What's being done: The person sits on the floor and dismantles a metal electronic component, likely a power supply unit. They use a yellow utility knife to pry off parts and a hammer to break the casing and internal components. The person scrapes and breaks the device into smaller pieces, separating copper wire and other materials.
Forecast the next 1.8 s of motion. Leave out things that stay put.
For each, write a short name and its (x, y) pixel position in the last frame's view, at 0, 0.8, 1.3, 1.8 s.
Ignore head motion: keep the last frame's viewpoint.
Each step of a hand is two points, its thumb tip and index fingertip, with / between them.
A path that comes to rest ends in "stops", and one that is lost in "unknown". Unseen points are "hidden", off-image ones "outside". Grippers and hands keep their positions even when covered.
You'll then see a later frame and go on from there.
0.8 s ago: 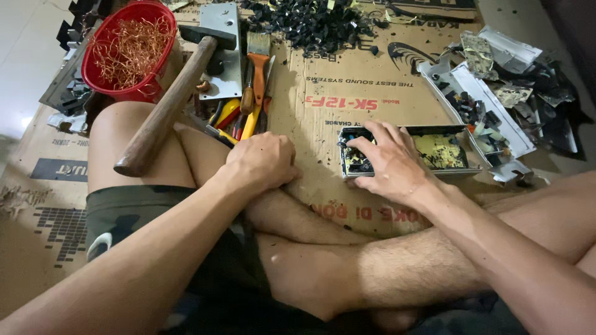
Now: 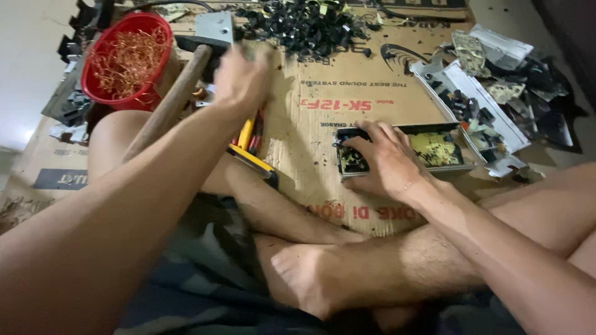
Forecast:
red and black pliers: (256, 130) hidden hidden (299, 101)
yellow-handled metal blade tool: (249, 124) hidden hidden (290, 126)
left hand: (274, 58)/(273, 67) (247, 114)/(240, 111) (265, 133)/(256, 141) (278, 107)/(284, 122)
right hand: (346, 188)/(347, 148) (351, 184)/(350, 147) (352, 184)/(351, 148) (343, 129)/(350, 132)

